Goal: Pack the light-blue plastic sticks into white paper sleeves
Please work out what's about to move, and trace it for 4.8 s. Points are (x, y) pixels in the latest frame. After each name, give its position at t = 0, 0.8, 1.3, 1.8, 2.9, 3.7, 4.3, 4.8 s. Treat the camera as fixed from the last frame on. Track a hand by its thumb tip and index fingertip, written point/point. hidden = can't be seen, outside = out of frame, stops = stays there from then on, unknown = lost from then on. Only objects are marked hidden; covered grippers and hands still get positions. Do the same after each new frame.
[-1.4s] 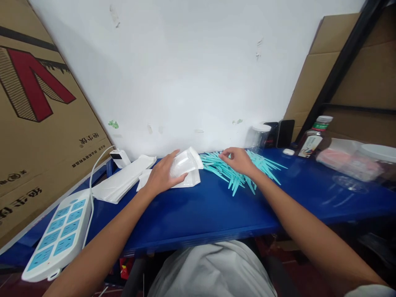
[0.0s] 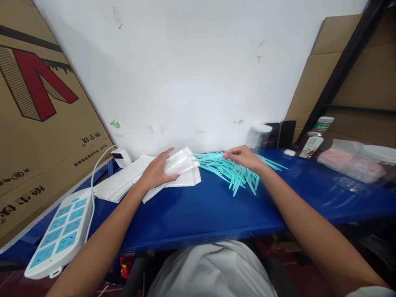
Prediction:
white padded sleeve: (172, 169) (184, 178) (180, 182) stops
left hand: (179, 175)/(175, 149) (191, 180)/(191, 157) (183, 169)/(185, 172) stops
right hand: (222, 155)/(223, 158) (212, 162)/(211, 163) (223, 160)/(226, 161) (233, 155)/(232, 158) (229, 158)/(231, 161) (225, 162)/(232, 166) (227, 163)/(229, 162) (228, 160)/(231, 166)

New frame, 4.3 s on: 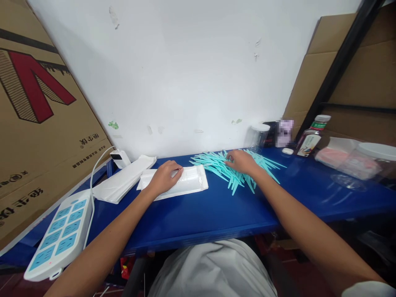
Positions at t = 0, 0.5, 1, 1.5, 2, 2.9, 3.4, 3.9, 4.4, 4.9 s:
white padded sleeve: (179, 181) (180, 182) (179, 182) (180, 182) (178, 180) (175, 178) (178, 175) (177, 176) (177, 176) (170, 172)
light-blue plastic stick: hidden hidden hidden hidden (215, 154) (205, 168) hidden hidden hidden hidden
left hand: (183, 170)/(184, 173) (183, 170)/(184, 173) (183, 170)/(184, 173) (183, 170)/(184, 174) (180, 167)/(181, 171) (177, 164)/(177, 169) (179, 164)/(179, 168) (179, 165)/(179, 170) (180, 166)/(180, 170) (174, 162)/(174, 166)
right hand: (226, 162)/(228, 161) (227, 159)/(230, 165) (234, 159)/(234, 161) (227, 161)/(229, 164) (224, 156)/(226, 160) (214, 168)/(218, 172) (201, 169)/(199, 170) (221, 164)/(225, 165) (226, 160)/(228, 162) (222, 163)/(225, 165)

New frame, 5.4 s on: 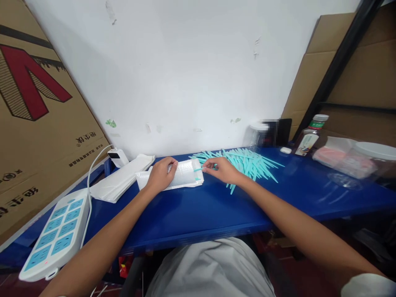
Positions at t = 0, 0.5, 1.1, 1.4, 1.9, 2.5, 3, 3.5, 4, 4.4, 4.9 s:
white padded sleeve: (174, 174) (172, 173) (172, 172) (175, 173) (172, 171) (174, 174) (174, 174) (170, 172) (167, 171) stops
light-blue plastic stick: hidden (207, 152) (202, 161) hidden hidden hidden hidden hidden hidden hidden hidden
light-blue plastic stick: hidden hidden hidden hidden hidden hidden (215, 148) (210, 154) (206, 160) (202, 157) (201, 156)
left hand: (177, 163)/(177, 167) (174, 161)/(175, 166) (174, 160)/(175, 164) (178, 162)/(179, 166) (174, 160)/(175, 164) (178, 164)/(179, 167) (178, 163)/(178, 167) (173, 161)/(173, 164) (170, 159)/(171, 163) (170, 159)/(171, 162) (167, 158)/(168, 161)
right hand: (204, 170)/(204, 171) (216, 151)/(215, 152) (212, 157)/(211, 159) (196, 172)/(195, 171) (217, 154)/(218, 157) (213, 161)/(215, 165) (225, 150)/(225, 154) (221, 154)/(222, 158) (218, 159)/(219, 162) (215, 155)/(214, 158) (215, 155)/(212, 156)

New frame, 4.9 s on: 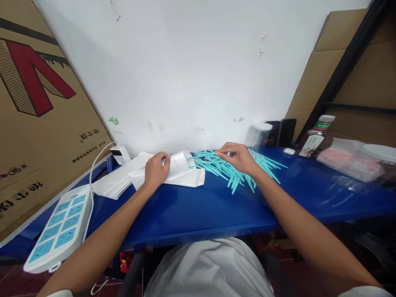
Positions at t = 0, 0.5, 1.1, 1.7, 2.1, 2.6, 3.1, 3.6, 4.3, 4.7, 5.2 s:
white padded sleeve: (167, 168) (167, 168) (175, 169) (172, 169) (173, 170) (175, 172) (177, 173) (177, 167) (183, 161) (190, 161) (181, 170)
light-blue plastic stick: hidden hidden hidden hidden (211, 156) (203, 167) (206, 167) (201, 162) hidden hidden hidden
left hand: (169, 156)/(170, 159) (169, 156)/(170, 160) (178, 158)/(179, 162) (175, 158)/(176, 162) (175, 158)/(176, 162) (178, 160)/(179, 164) (180, 162)/(181, 165) (175, 157)/(176, 160) (169, 150)/(170, 156) (177, 154)/(176, 166) (175, 154)/(173, 165)
right hand: (217, 154)/(214, 155) (215, 156)/(213, 157) (200, 167)/(200, 168) (215, 166)/(216, 164) (217, 157)/(218, 158) (206, 168)/(209, 171) (205, 170)/(206, 166) (202, 164)/(197, 159) (204, 165)/(200, 163) (202, 164)/(205, 172) (220, 164)/(226, 164)

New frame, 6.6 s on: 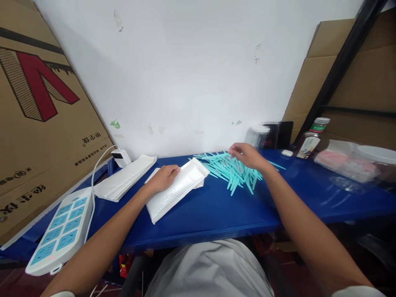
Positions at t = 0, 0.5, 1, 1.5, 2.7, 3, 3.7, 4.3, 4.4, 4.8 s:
white padded sleeve: (176, 189) (180, 194) (182, 195) (184, 184) (195, 169) (194, 171) (200, 197) (201, 202) (201, 202) (204, 186)
light-blue plastic stick: (218, 158) (206, 171) hidden hidden hidden hidden hidden hidden hidden hidden
left hand: (181, 169)/(173, 177) (187, 172)/(179, 180) (190, 173)/(182, 181) (184, 161)/(182, 172) (200, 185)/(204, 174) (200, 183)/(203, 174) (192, 168)/(193, 166) (190, 168)/(191, 169) (192, 168)/(192, 167) (189, 168)/(190, 172)
right hand: (228, 151)/(230, 155) (206, 171)/(204, 173) (207, 178)/(206, 177) (214, 149)/(209, 157) (200, 177)/(200, 180) (200, 178)/(199, 182) (201, 168)/(202, 175) (206, 164)/(203, 168) (204, 164)/(203, 168) (213, 154)/(209, 153)

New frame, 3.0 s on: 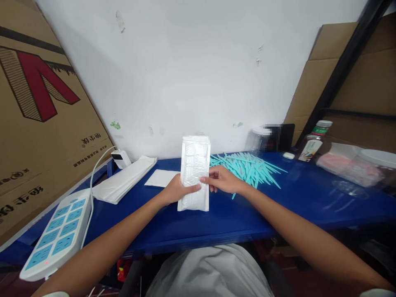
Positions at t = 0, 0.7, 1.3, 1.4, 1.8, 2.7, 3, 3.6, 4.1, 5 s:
white padded sleeve: (195, 173) (201, 200) (202, 206) (202, 206) (205, 189) (204, 200) (203, 203) (203, 203) (202, 204) (162, 187)
white padded sleeve: (174, 179) (174, 179) (174, 179) (174, 179) (174, 179) (170, 183) (161, 187) (159, 200) (141, 186) (144, 181)
left hand: (201, 186)/(204, 176) (193, 170)/(193, 168) (191, 170)/(192, 172) (192, 170)/(192, 169) (190, 171)/(191, 174) (184, 179)/(177, 176) (177, 175)/(166, 174) (178, 186)/(169, 183) (156, 168)/(151, 158) unknown
right hand: (201, 181)/(200, 184) (202, 171)/(202, 177) (207, 166)/(204, 170) (205, 167)/(204, 170) (214, 157)/(210, 156) (212, 167)/(212, 165) (206, 167)/(209, 168) (206, 168)/(209, 170) (204, 170)/(207, 170) (179, 162)/(182, 159)

